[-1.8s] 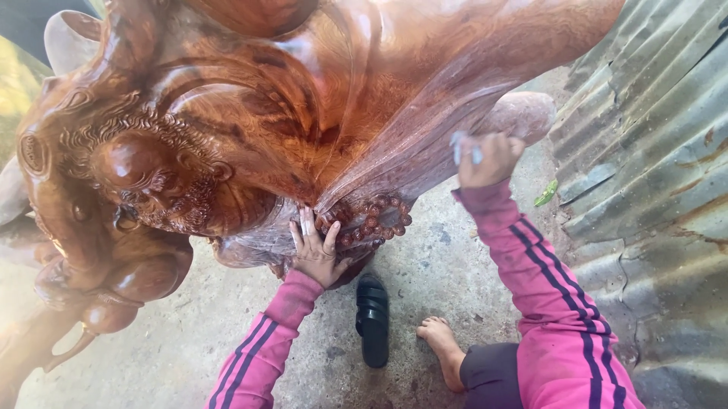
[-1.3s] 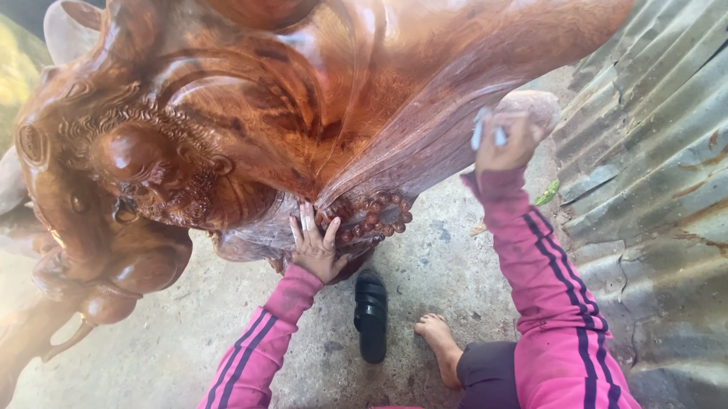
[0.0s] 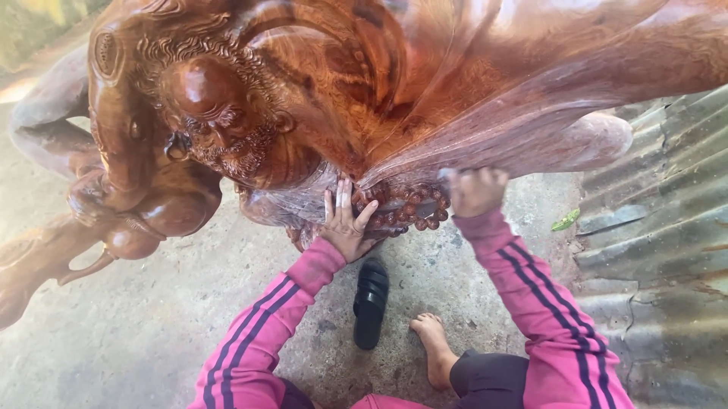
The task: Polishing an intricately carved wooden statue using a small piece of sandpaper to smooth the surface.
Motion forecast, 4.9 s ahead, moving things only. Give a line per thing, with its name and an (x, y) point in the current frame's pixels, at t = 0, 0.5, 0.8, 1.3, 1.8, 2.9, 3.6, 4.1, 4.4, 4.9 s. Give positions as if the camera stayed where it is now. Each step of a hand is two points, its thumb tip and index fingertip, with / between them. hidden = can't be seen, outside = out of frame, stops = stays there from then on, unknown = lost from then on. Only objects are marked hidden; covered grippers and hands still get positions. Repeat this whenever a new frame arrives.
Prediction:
small folded blue-gray sandpaper: (447, 174) (430, 179) (496, 126) (547, 89) (593, 73) (690, 43) (645, 88) outside outside (718, 86)
left hand: (373, 239)/(378, 198) (367, 233)/(379, 200) (370, 222)/(375, 195) (374, 223)/(378, 198) (371, 224)/(377, 206) (367, 225)/(369, 210) (367, 228)/(370, 211) (366, 228)/(369, 211) (369, 228)/(368, 210) (372, 231)/(371, 211)
right hand: (446, 170)/(456, 180) (429, 174)/(440, 177) (502, 113)/(506, 148) (552, 94)/(579, 102) (613, 55)/(619, 73) (713, 44)/(690, 67) (687, 77)/(645, 80) outside outside outside

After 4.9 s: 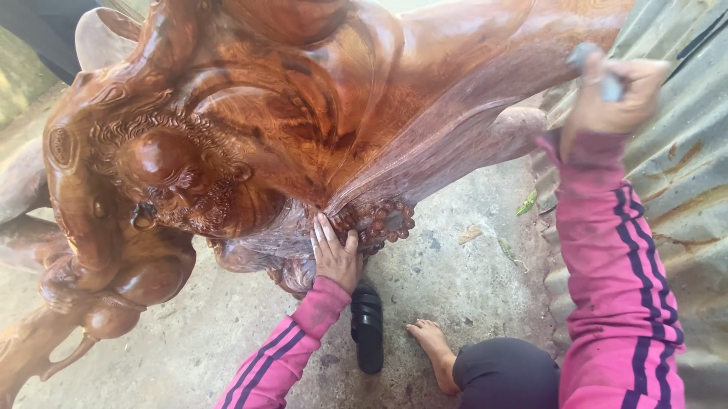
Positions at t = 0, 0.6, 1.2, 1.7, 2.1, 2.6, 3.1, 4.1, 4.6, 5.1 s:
small folded blue-gray sandpaper: (590, 62) (524, 96) (570, 77) (585, 72) (568, 75) (475, 107) (444, 112) (461, 92) (546, 15) (499, 48)
right hand: (594, 48)/(611, 70) (529, 83)/(544, 103) (568, 62)/(591, 86) (589, 63)/(606, 85) (568, 65)/(585, 82) (465, 102)/(496, 109) (437, 103)/(467, 112) (464, 71)/(479, 98) (510, 51)/(525, 68) (496, 32)/(516, 50)

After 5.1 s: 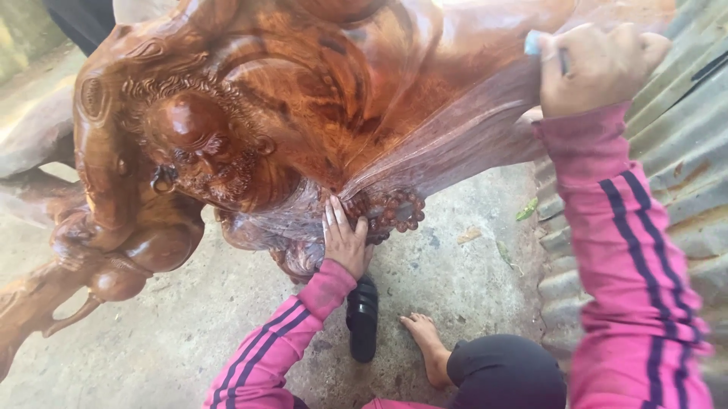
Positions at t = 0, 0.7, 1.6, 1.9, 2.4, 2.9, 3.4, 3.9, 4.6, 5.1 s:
small folded blue-gray sandpaper: (535, 44) (389, 144) (360, 170) (352, 180) (380, 168) (409, 154) (440, 139) (357, 207) (403, 134) (383, 156)
left hand: (369, 245)/(362, 217) (363, 236)/(357, 221) (364, 238)/(359, 222) (368, 242)/(362, 223) (360, 239)/(359, 231) (362, 242)/(360, 233) (360, 245)/(355, 226) (362, 215)/(359, 208) (402, 134)/(401, 133) (380, 154)/(379, 158)
right hand: (534, 28)/(552, 47) (392, 140)/(401, 150) (363, 173)/(363, 170) (355, 185)/(355, 183) (432, 139)/(409, 126) (554, 42)/(552, 36) (442, 138)/(441, 129) (365, 206)/(364, 205) (396, 200)/(396, 195) (398, 200)/(399, 198)

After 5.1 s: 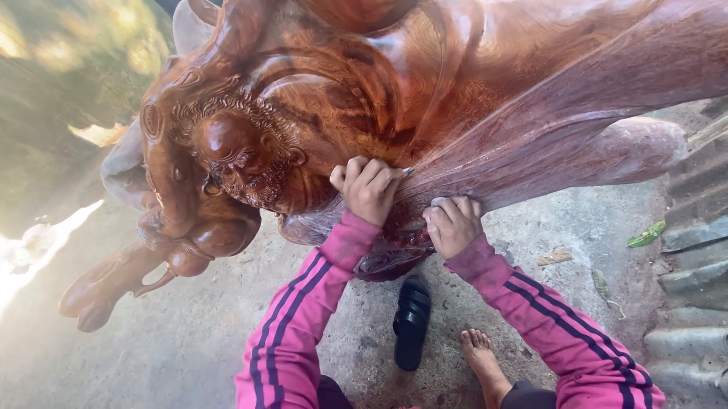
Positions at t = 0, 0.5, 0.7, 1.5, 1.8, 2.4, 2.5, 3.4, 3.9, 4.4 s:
small folded blue-gray sandpaper: (405, 172) (430, 154) (410, 166) (462, 123) (443, 137) (453, 108) (424, 147) (408, 166) (390, 178) (388, 178)
left hand: (403, 170)/(401, 173) (426, 153)/(420, 158) (407, 165)/(401, 170) (456, 124)/(448, 125) (437, 137)/(428, 142) (448, 114)/(435, 117) (421, 149)/(410, 153) (407, 163)/(396, 172) (389, 174)/(377, 184) (383, 176)/(377, 185)

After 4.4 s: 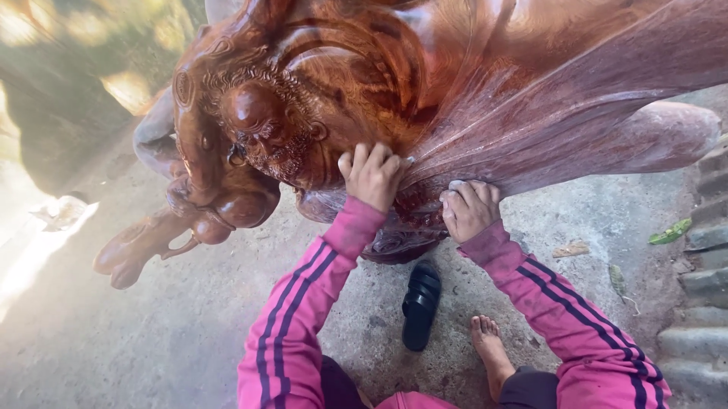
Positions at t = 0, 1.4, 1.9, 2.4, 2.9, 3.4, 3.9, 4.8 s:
small folded blue-gray sandpaper: (408, 160) (393, 164) (400, 162) (406, 160) (414, 157) (442, 138) (459, 90) (454, 126)
left hand: (404, 157)/(397, 166) (390, 173)/(389, 159) (404, 162)/(402, 161) (393, 175)/(394, 170) (411, 155)/(406, 156) (440, 133)/(426, 139) (461, 85)/(446, 87) (451, 120)/(436, 126)

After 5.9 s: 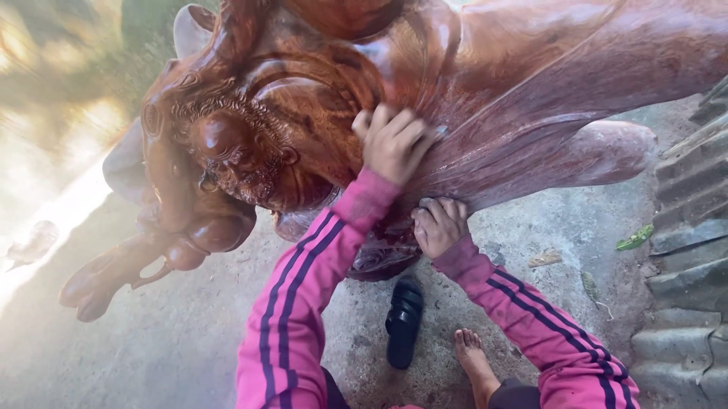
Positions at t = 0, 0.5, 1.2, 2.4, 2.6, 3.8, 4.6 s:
small folded blue-gray sandpaper: (440, 131) (389, 170) (442, 167) (368, 196) (327, 213) (358, 185) (346, 163)
left hand: (437, 131)/(421, 138) (389, 168)/(379, 176) (444, 167)/(429, 169) (367, 195)/(355, 204) (328, 214)/(323, 220) (281, 201)/(283, 196) (279, 180)/(227, 154)
right hand: (416, 220)/(414, 214) (415, 220)/(412, 214) (413, 224)/(411, 218) (412, 220)/(409, 213) (413, 221)/(409, 213) (368, 202)/(354, 176) (349, 178)/(329, 154)

